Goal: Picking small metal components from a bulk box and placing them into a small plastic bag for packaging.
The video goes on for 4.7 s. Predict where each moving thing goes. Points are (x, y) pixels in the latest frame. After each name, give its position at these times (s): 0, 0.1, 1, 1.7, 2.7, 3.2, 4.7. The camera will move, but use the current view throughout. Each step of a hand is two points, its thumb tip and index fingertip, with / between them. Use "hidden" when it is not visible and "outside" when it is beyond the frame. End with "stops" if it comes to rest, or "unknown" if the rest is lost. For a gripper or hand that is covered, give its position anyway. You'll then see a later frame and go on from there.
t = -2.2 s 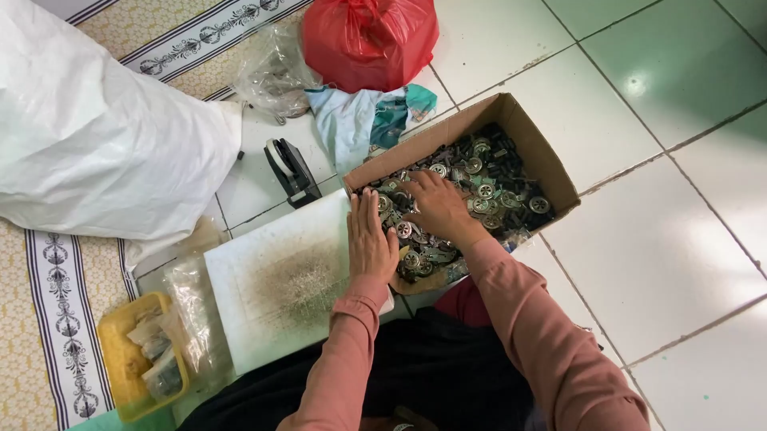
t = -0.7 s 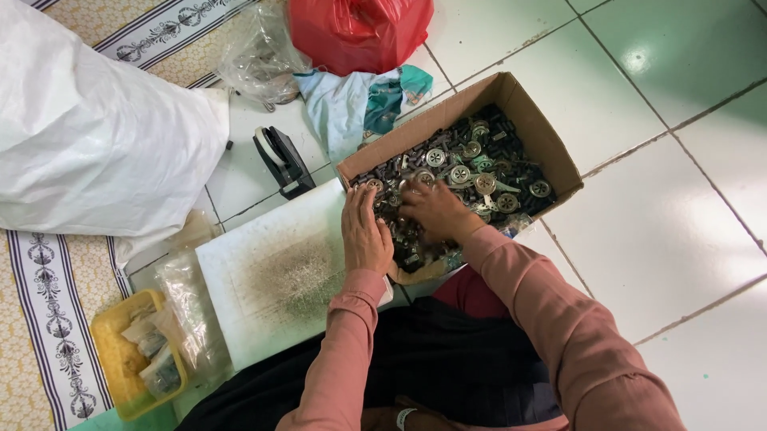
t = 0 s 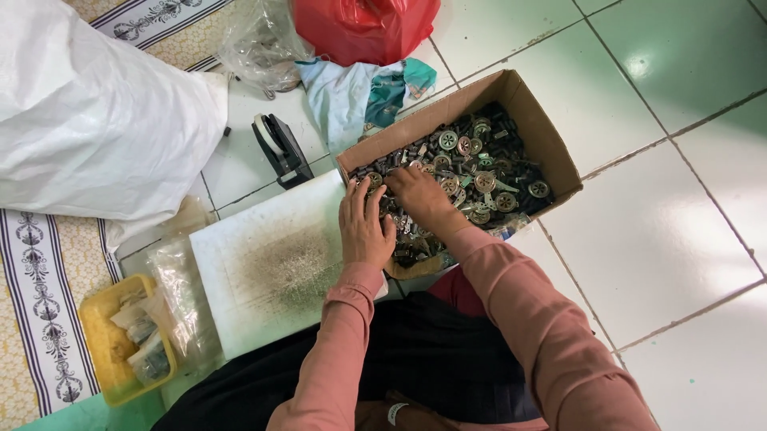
small greenish metal component: hidden hidden hidden (436, 185) (291, 244) (290, 251) (288, 251)
left hand: (386, 214)/(384, 188) (388, 215)/(384, 188) (401, 217)/(396, 212) (368, 204)/(373, 198) (284, 267)/(278, 264) (288, 269)/(279, 264) (412, 235)/(402, 209)
right hand: (395, 200)/(387, 182) (399, 202)/(394, 193) (468, 175)/(471, 167) (446, 189)/(436, 184) (295, 246)/(289, 230) (291, 250)/(283, 234) (411, 229)/(407, 217)

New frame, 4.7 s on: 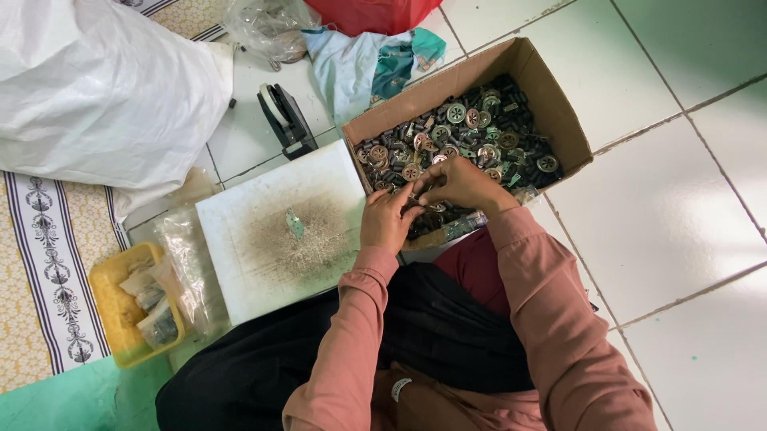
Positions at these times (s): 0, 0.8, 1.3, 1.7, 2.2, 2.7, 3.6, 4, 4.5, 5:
small silvery metal component: (415, 195) (411, 191) (411, 192) (410, 193) (407, 187) (271, 216) (275, 230) (277, 232) stops
left hand: (418, 207)/(409, 181) (413, 198)/(407, 183) (412, 193)/(409, 189) (409, 192)/(407, 190) (407, 192)/(404, 183) (287, 224)/(269, 204) (282, 237)/(269, 224) (321, 229)/(316, 209) (439, 220)/(437, 209) (425, 221)/(422, 216)
right hand: (417, 200)/(414, 189) (410, 190)/(411, 183) (461, 175)/(466, 179) (442, 176)/(443, 175) (447, 173)/(445, 157) (397, 179)/(398, 166) (284, 217)/(283, 208) (441, 152)/(441, 142) (489, 160)/(490, 133) (464, 155)/(456, 151)

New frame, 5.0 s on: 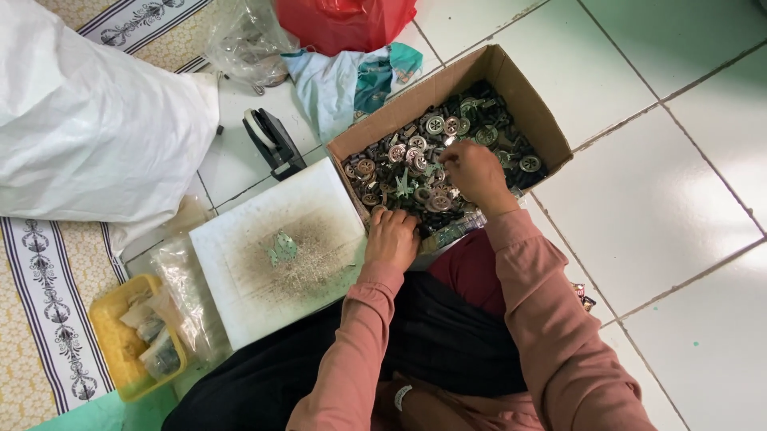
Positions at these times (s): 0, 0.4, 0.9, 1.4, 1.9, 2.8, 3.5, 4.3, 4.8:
bunch of greenish metal components: (404, 184) (404, 184) (401, 190) (398, 196) (283, 241) (264, 258) (264, 258) hidden hidden
left hand: (416, 230)/(413, 225) (413, 222)/(411, 222) (397, 210)/(401, 201) (394, 205)/(389, 189) (282, 241)/(271, 225) (251, 255)/(244, 244) (419, 241)/(411, 215) (412, 240)/(401, 228) (410, 238)/(403, 233)
right hand: (448, 163)/(440, 159) (410, 180)/(404, 170) (437, 188)/(441, 192) (406, 205)/(404, 205) (385, 205)/(385, 205) (315, 229)/(318, 225) (483, 169)/(490, 163) (430, 222)/(417, 224) (400, 204)/(383, 181)

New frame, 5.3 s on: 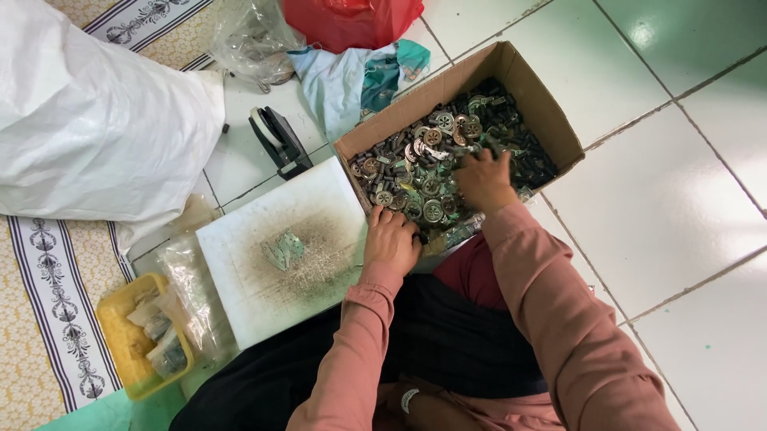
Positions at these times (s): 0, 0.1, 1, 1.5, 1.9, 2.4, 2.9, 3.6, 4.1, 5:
small silvery metal components: hidden hidden hidden (416, 206) (420, 220) (418, 221) (418, 221) (417, 218) (381, 210) (300, 242)
left hand: (418, 235)/(413, 235) (419, 234)/(414, 233) (421, 231)/(417, 222) (420, 226)/(411, 197) (418, 224)/(420, 218) (418, 221)/(418, 221) (417, 222)/(417, 221) (417, 219)/(416, 220) (387, 223)/(379, 204) (296, 251)/(285, 237)
right hand: (470, 183)/(462, 186) (490, 172)/(488, 172) (440, 177)/(440, 173) (417, 221)/(419, 213) (459, 156)/(453, 137) (465, 170)/(467, 175) (461, 176)/(463, 183) (436, 193)/(438, 188) (414, 179)/(407, 163) (312, 233)/(306, 218)

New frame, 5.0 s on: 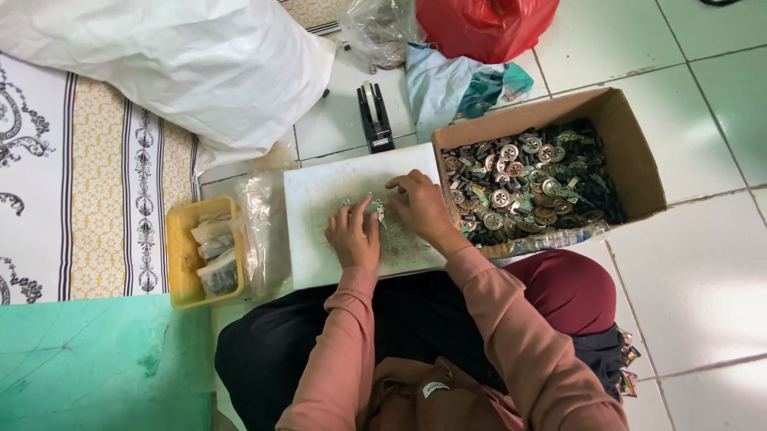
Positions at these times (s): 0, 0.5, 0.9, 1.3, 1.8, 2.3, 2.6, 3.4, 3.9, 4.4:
small greenish metal component: hidden hidden hidden hidden hidden hidden hidden hidden (477, 195) (510, 182)
left hand: (374, 213)/(370, 197) (477, 224)/(472, 222) (465, 217)/(482, 195) (461, 217)/(482, 187) (461, 217)/(480, 189) (460, 216)/(478, 190) (460, 215)/(477, 189) (461, 215)/(479, 191) (471, 210)/(476, 184) (448, 208)/(457, 202)
right hand: (390, 203)/(389, 188) (477, 208)/(483, 196) (517, 194)/(521, 196) (494, 203)/(503, 179) (492, 204)/(489, 194) (531, 176)/(533, 173) (538, 163)/(536, 161) (512, 199)/(520, 200) (473, 206)/(466, 208) (511, 180)/(505, 163)

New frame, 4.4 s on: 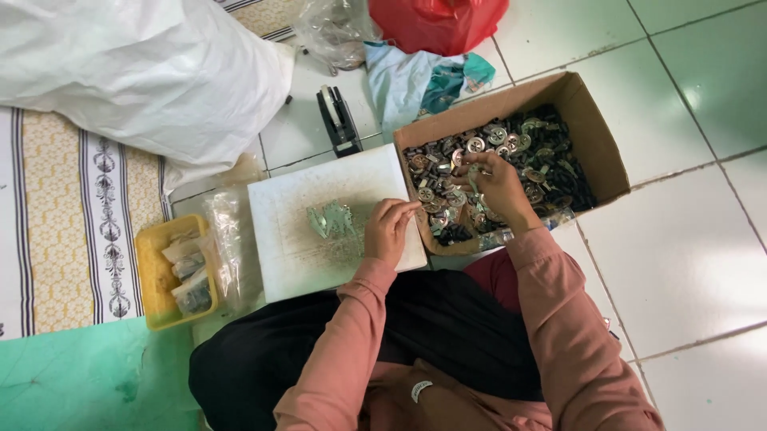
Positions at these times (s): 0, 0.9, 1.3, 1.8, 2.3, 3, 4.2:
small greenish metal component: (473, 177) (309, 221) (320, 222) hidden hidden hidden hidden
left hand: (411, 210)/(420, 203) (307, 223)/(300, 206) (302, 222)/(296, 205) (371, 234)/(363, 206) (449, 242)/(448, 236) stops
right hand: (474, 175)/(467, 159) (313, 213)/(315, 206) (322, 202)/(321, 194) (526, 180)/(527, 175) (523, 168)/(552, 150) (456, 211)/(451, 188) (472, 158)/(467, 161)

